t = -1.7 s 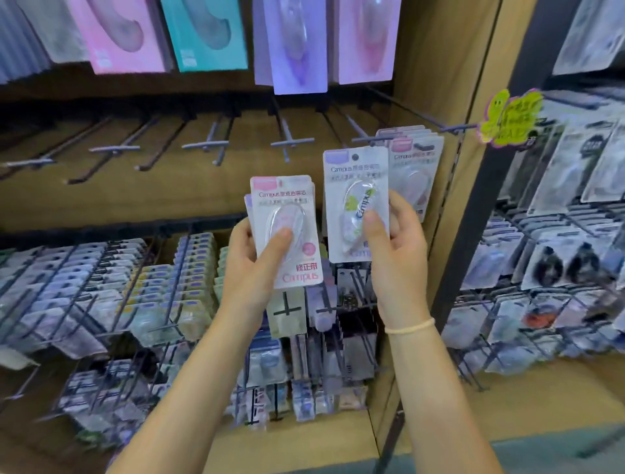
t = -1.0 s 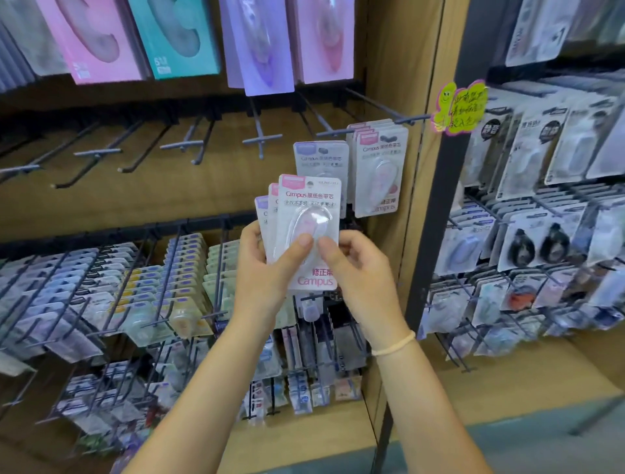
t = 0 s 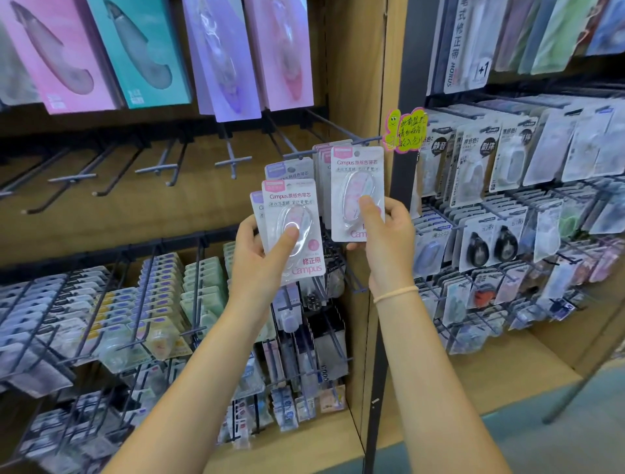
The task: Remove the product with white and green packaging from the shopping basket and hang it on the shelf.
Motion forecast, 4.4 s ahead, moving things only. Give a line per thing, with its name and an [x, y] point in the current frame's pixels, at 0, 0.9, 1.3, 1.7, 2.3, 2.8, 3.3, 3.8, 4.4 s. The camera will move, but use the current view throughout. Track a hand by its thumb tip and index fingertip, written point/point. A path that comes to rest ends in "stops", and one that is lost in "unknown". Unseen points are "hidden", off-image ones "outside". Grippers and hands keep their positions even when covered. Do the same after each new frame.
pink and white Campus correction tape pack: [294, 230] [309, 227] [359, 209] [352, 197] [351, 189] [351, 189] [351, 189] [351, 189] hidden
purple and white Campus correction tape pack: [258, 211] [271, 216] [302, 236] [286, 234] [296, 221] [297, 209] [290, 198] [287, 193] hidden
left hand: [293, 226]/[276, 212] [307, 227]/[294, 212] [307, 232]/[300, 214] [290, 232]/[286, 217] [296, 221]/[296, 218] [293, 207]/[299, 208] [284, 213]/[268, 178] [268, 235]/[253, 203] outside
right hand: [366, 199]/[368, 203] [370, 226]/[377, 240] [361, 209]/[363, 212] [360, 193]/[357, 206] [314, 226]/[330, 209] [304, 217]/[305, 185] [297, 209]/[299, 174] [300, 243]/[303, 220] outside

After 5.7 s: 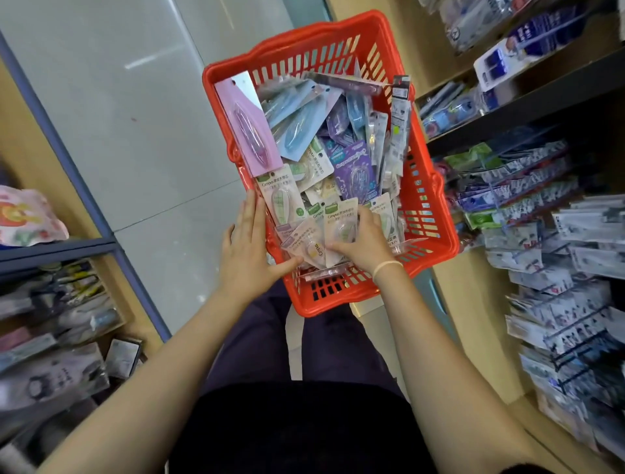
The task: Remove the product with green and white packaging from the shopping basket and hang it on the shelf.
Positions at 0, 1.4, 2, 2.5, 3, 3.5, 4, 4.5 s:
green and white Campus correction tape pack: [341, 230] [358, 217] [255, 250] [254, 257] [267, 233] [266, 269] [259, 268] [599, 248]
purple and white Campus correction tape pack: [306, 244] [306, 244] [306, 244] [320, 236] [308, 200] [236, 231] [228, 224] outside
purple and white Campus correction tape pack: hidden hidden hidden hidden [268, 192] [196, 220] [192, 210] outside
green and white Campus correction tape pack: [281, 198] [281, 198] [281, 198] [281, 198] [281, 198] [281, 198] [299, 205] hidden
left hand: [302, 255]/[257, 199] [307, 245]/[261, 194] [255, 246]/[252, 238] [257, 259]/[251, 241] [271, 198]/[270, 191] [239, 218]/[229, 214] [229, 208]/[222, 203] outside
right hand: [324, 245]/[352, 213] [350, 232]/[356, 209] [316, 233]/[322, 208] [314, 237]/[316, 227] [296, 191]/[291, 182] [296, 192]/[302, 182] [305, 204]/[303, 207] unknown

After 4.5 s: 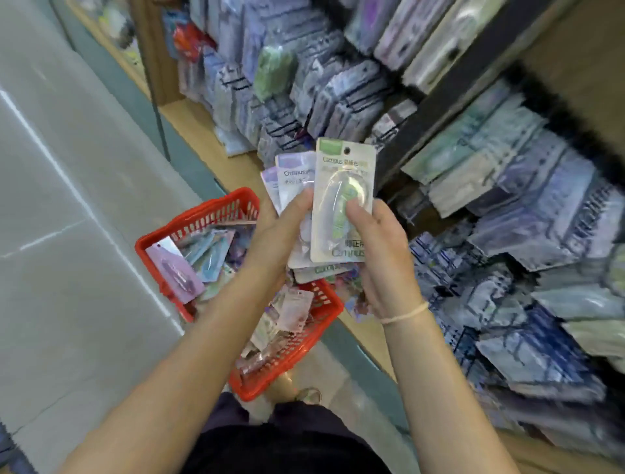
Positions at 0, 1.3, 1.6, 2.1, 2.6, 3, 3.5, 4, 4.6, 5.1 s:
green and white Campus correction tape pack: [324, 271] outside outside outside outside outside outside outside outside outside
purple and white Campus correction tape pack: [298, 200] outside outside outside outside outside outside outside outside outside
purple and white Campus correction tape pack: [270, 186] outside outside outside outside outside outside outside outside outside
green and white Campus correction tape pack: [343, 200] outside outside outside outside stops
left hand: [319, 194]/[309, 180] outside outside outside outside outside outside outside outside outside
right hand: [352, 204]/[346, 201] outside outside outside outside outside outside outside outside outside

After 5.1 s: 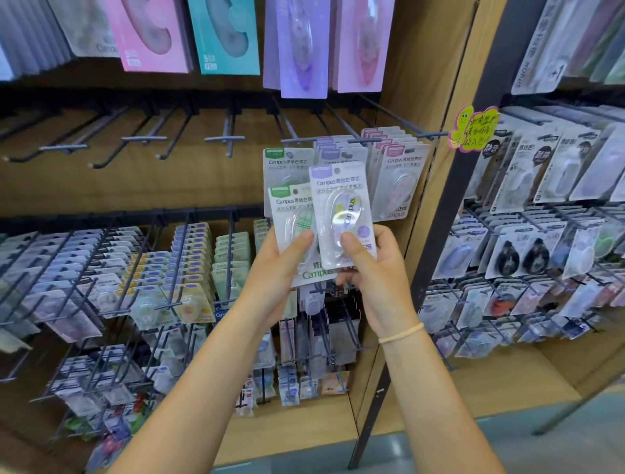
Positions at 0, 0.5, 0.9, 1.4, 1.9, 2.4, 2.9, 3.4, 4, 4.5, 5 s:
green and white Campus correction tape pack: [296, 233] [293, 231] [292, 233] [282, 236] [291, 211] [280, 200] [276, 180] [276, 180] hidden hidden hidden
green and white Campus correction tape pack: hidden [258, 210] [255, 212] [246, 219] [244, 232] [235, 230] [250, 223] [319, 210] [294, 201] [292, 190] [289, 186]
purple and white Campus correction tape pack: [343, 215] [354, 198] [353, 197] [343, 183] stops
left hand: [312, 232]/[308, 216] [298, 236]/[283, 216] [298, 241]/[278, 216] [292, 238]/[267, 215] [252, 239]/[239, 218] [241, 236]/[228, 213] [251, 230]/[250, 210] [300, 221]/[305, 211] [280, 207]/[284, 205] [280, 205]/[269, 170] [263, 236]/[254, 212]
right hand: [344, 234]/[352, 234] [355, 218]/[364, 217] [353, 214]/[364, 217] [327, 237]/[329, 247] [313, 216]/[318, 213] [307, 205]/[311, 204] [310, 226]/[327, 233] [320, 224]/[322, 218] [298, 205]/[301, 203] [294, 203]/[303, 173] [305, 244]/[305, 222]

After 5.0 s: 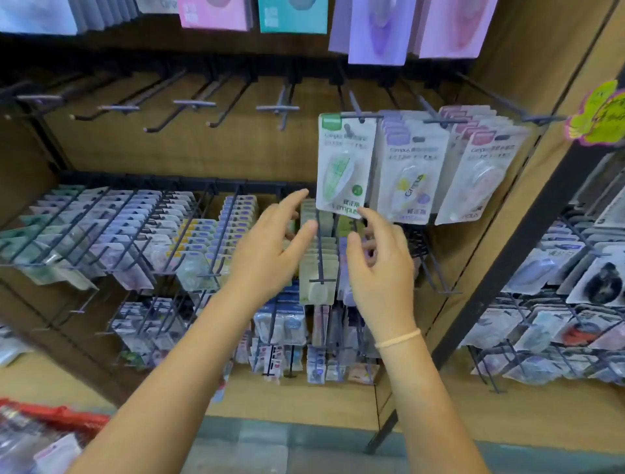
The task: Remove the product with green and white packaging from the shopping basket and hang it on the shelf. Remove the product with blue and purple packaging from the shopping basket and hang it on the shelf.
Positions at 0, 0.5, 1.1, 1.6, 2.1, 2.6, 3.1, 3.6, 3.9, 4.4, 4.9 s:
purple and white Campus correction tape pack: hidden hidden hidden hidden hidden hidden hidden [17, 468] [17, 471] outside outside
left hand: [307, 220]/[302, 192] [26, 458]/[11, 443] outside outside outside outside outside outside outside outside outside
right hand: [353, 235]/[356, 210] [84, 427]/[109, 397] outside outside outside outside outside [5, 469]/[8, 460] [18, 473]/[11, 461] outside outside

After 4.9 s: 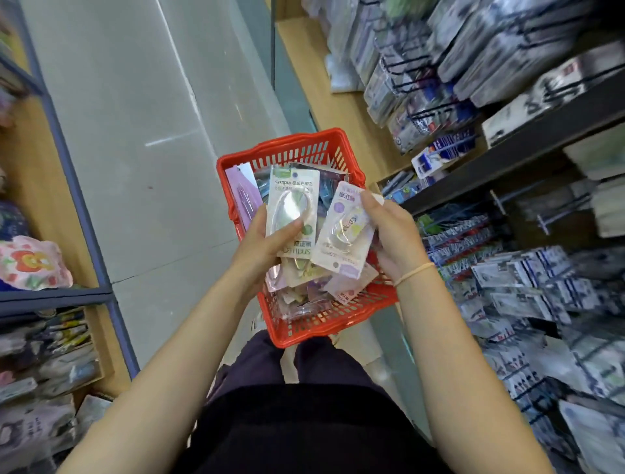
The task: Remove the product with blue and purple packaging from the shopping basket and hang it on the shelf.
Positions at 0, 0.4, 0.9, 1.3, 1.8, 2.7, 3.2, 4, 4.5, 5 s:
green and white Campus correction tape pack: [292, 212] [343, 155] outside hidden hidden hidden hidden hidden hidden hidden
green and white Campus correction tape pack: [301, 268] [366, 249] outside hidden hidden hidden hidden hidden hidden hidden
purple and white Campus correction tape pack: [347, 230] [435, 178] outside hidden hidden hidden hidden hidden hidden hidden
left hand: [303, 220]/[290, 202] [364, 175]/[354, 146] outside unknown
right hand: [363, 195]/[355, 199] [455, 202]/[475, 188] outside unknown

